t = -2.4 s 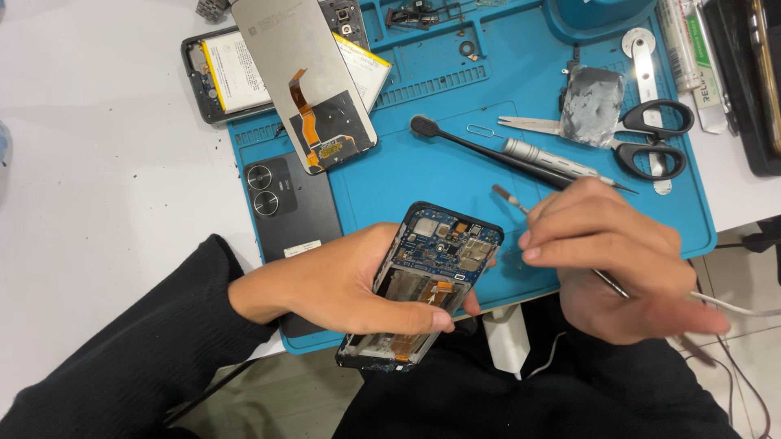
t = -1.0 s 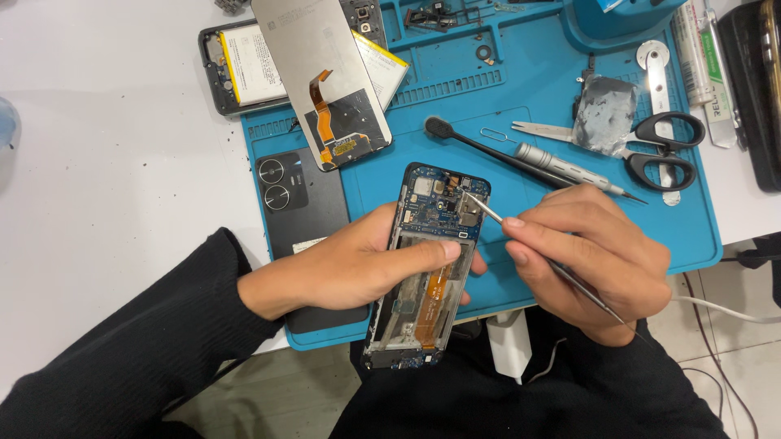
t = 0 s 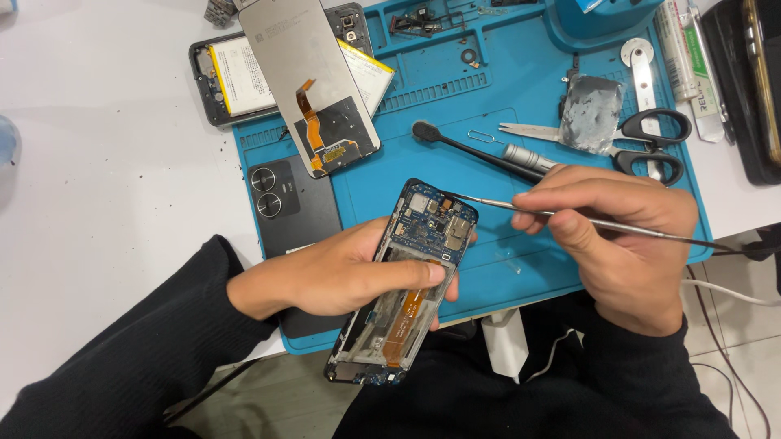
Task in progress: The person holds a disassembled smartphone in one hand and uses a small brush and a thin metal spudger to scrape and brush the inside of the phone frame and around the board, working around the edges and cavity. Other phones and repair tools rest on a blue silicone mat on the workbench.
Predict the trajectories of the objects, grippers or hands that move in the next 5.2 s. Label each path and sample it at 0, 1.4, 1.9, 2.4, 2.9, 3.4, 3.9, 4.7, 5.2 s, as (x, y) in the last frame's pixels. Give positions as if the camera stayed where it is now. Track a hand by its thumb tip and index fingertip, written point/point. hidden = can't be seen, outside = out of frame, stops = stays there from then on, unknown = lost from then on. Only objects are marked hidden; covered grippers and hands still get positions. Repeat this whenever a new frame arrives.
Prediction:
disassembled smartphone frame with blue circuit board: (404, 283) (409, 268) (414, 269) (421, 281) (430, 287) (409, 266) (389, 268) (379, 252) (389, 251)
thin double-ended metal spudger: (588, 222) (611, 170) (619, 166) (637, 172) (653, 171) (699, 180) (556, 219) (528, 192) (609, 199)
left hand: (438, 267)/(467, 247) (443, 265)/(484, 246) (450, 270)/(492, 250) (456, 292)/(505, 253) (466, 310)/(496, 306) (443, 259)/(497, 228) (421, 268)/(454, 263) (410, 249)/(435, 250) (413, 256)/(464, 213)
right hand: (544, 219)/(530, 203) (592, 152)/(554, 156) (608, 144)/(566, 154) (634, 146)/(584, 162) (667, 133)/(609, 166) (692, 217)/(594, 162) (472, 215)/(488, 185) (465, 212)/(474, 162) (571, 176)/(606, 139)

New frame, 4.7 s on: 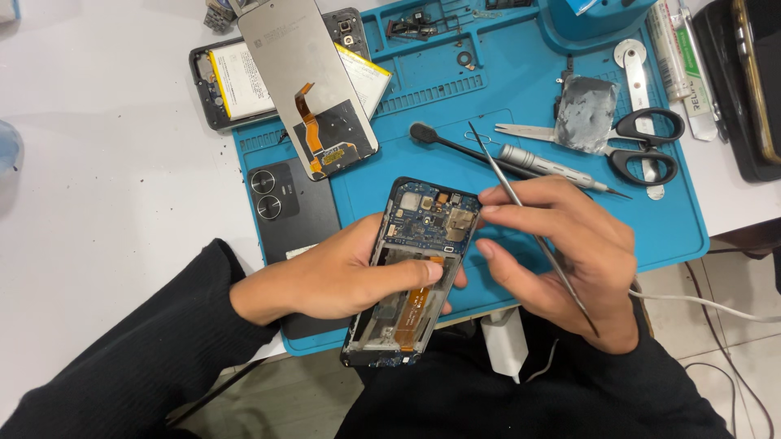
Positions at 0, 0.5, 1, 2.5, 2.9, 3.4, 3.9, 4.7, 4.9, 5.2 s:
disassembled smartphone frame with blue circuit board: (411, 272) (417, 270) (414, 283) (389, 309) (391, 307) (387, 304) (368, 303) stops
thin double-ended metal spudger: (533, 229) (596, 238) (587, 278) (568, 225) (562, 212) (575, 254) (529, 282) (508, 277) (511, 275) (518, 270)
left hand: (436, 270)/(455, 270) (439, 276)/(478, 238) (431, 299)/(458, 287) (416, 323)/(434, 329) (415, 327)/(437, 331) (414, 318)/(436, 324) (398, 309)/(431, 303) (393, 306)/(411, 318) (395, 304)/(411, 315) (398, 308)/(407, 323)
right hand: (481, 241)/(491, 205) (567, 218)/(594, 193) (522, 258)/(526, 235) (536, 232)/(504, 221) (541, 215)/(504, 215) (522, 255)/(506, 236) (480, 273)/(484, 243) (447, 270)/(452, 241) (449, 270)/(451, 240) (459, 272)/(457, 241)

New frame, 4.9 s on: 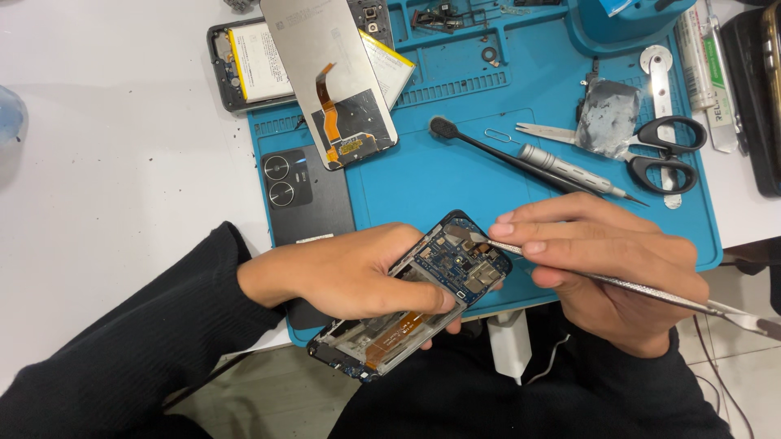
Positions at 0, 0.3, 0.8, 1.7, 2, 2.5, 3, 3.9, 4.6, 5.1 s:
disassembled smartphone frame with blue circuit board: (411, 296) (412, 300) (425, 317) (431, 321) (432, 322) (433, 323) (424, 327) (432, 306) (442, 308) (441, 313)
thin double-ended metal spudger: (605, 277) (615, 271) (665, 245) (650, 170) (632, 165) (622, 180) (555, 258) (564, 223) (514, 240) (518, 240)
left hand: (449, 304)/(461, 317) (452, 309)/(456, 325) (473, 331)/(460, 352) (492, 308)/(473, 352) (497, 310)/(474, 353) (495, 310)/(472, 354) (480, 319)/(460, 362) (457, 307)/(486, 320) (452, 313)/(455, 325) (456, 321)/(460, 331)
right hand: (528, 269)/(527, 236) (540, 271)/(535, 237) (569, 255)/(560, 233) (579, 192)/(560, 202) (574, 183)/(556, 201) (578, 193)/(558, 204) (515, 274)/(511, 255) (512, 245)/(510, 217) (464, 273)/(502, 216) (456, 275)/(506, 221)

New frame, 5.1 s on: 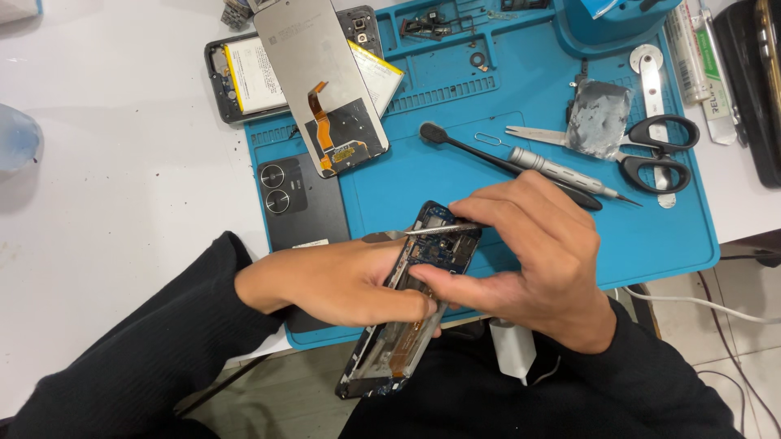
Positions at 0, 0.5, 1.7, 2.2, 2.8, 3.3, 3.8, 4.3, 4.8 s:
disassembled smartphone frame with blue circuit board: (409, 300) (412, 290) (395, 291) (388, 286) (378, 287) (360, 273) stops
thin double-ended metal spudger: (478, 226) (487, 222) (488, 251) (493, 241) (480, 241) (527, 258) (501, 267) (491, 266) (486, 275)
left hand: (425, 307)/(432, 318) (428, 292)/(452, 271) (415, 283)/(458, 226) (405, 278)/(450, 227) (394, 276)/(435, 228) (376, 256)/(409, 205) (370, 259)/(401, 194) (373, 266)/(407, 215) (383, 279)/(388, 161)
right hand: (423, 262)/(465, 207) (432, 260)/(472, 196) (444, 249)/(459, 228) (461, 235)/(467, 233) (453, 224)/(456, 225) (516, 260)/(515, 223) (477, 245)/(486, 218) (458, 234)/(468, 210) (452, 229)/(460, 213)

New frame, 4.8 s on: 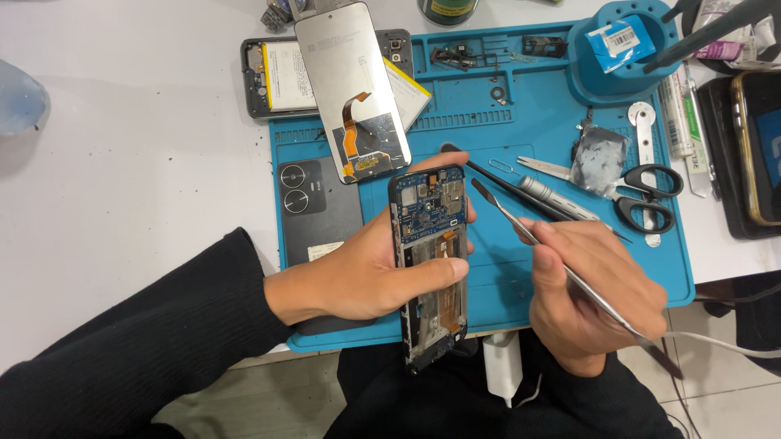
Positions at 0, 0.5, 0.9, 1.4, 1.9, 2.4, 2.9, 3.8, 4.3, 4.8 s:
disassembled smartphone frame with blue circuit board: (431, 265) (444, 269) (451, 268) (467, 275) (456, 282) (442, 274) (436, 275) (437, 275) (437, 275) (438, 299)
thin double-ended metal spudger: (571, 274) (584, 278) (629, 252) (647, 197) (613, 200) (634, 229) (614, 218) (627, 273) (687, 320) (521, 269)
left hand: (460, 271)/(466, 158) (473, 276)/(482, 164) (482, 265)/(493, 162) (496, 258)/(530, 182) (490, 259)/(526, 203) (477, 261)/(503, 200) (467, 276)/(499, 200) (460, 285)/(494, 190) (429, 197)/(489, 185) (415, 200)/(490, 233)
right hand: (538, 227)/(546, 213) (548, 231)/(555, 214) (585, 213)/(573, 207) (656, 186)/(606, 192) (638, 185)/(585, 195) (636, 220)/(588, 215) (624, 206)/(577, 210) (631, 274)/(604, 239) (655, 304)/(613, 254) (450, 281)/(473, 204)

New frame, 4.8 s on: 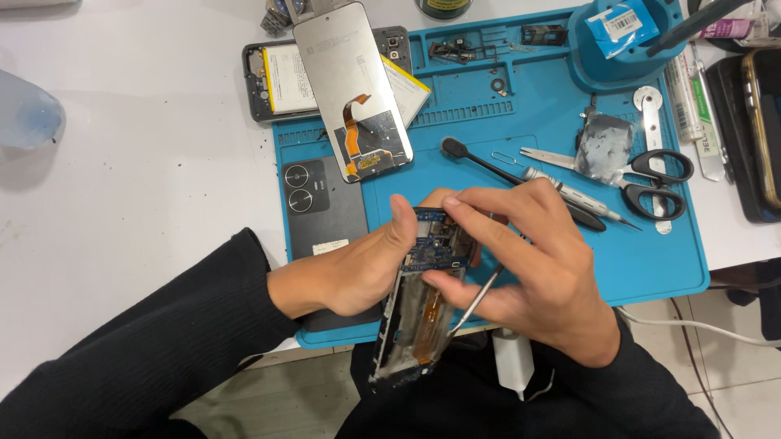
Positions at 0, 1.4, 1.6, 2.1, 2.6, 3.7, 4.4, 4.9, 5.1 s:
disassembled smartphone frame with blue circuit board: (421, 295) (431, 286) (435, 289) (436, 293) (442, 289) (438, 290) (439, 288) stops
thin double-ended metal spudger: (503, 263) (591, 216) (599, 211) (673, 197) (660, 315) (615, 314) (615, 312) (595, 308) (599, 309)
silver precision screwdriver: (577, 196) (577, 196) (581, 183) (659, 150) (624, 246) (563, 249) (566, 244) (563, 232) (570, 228)
left hand: (391, 198)/(475, 229) (468, 261)/(493, 221) (472, 273)/(500, 228) (466, 286)/(489, 220) (471, 290)/(494, 209) (466, 289)/(489, 209) (466, 288)/(489, 208) (467, 281)/(488, 205) (469, 282)/(490, 207)
right hand: (436, 277)/(451, 200) (549, 209)/(558, 182) (565, 196)/(570, 168) (636, 143)/(677, 122) (615, 252)/(720, 231) (556, 264)/(656, 244) (561, 259)/(657, 241) (539, 239)/(651, 228) (536, 243)/(648, 225)

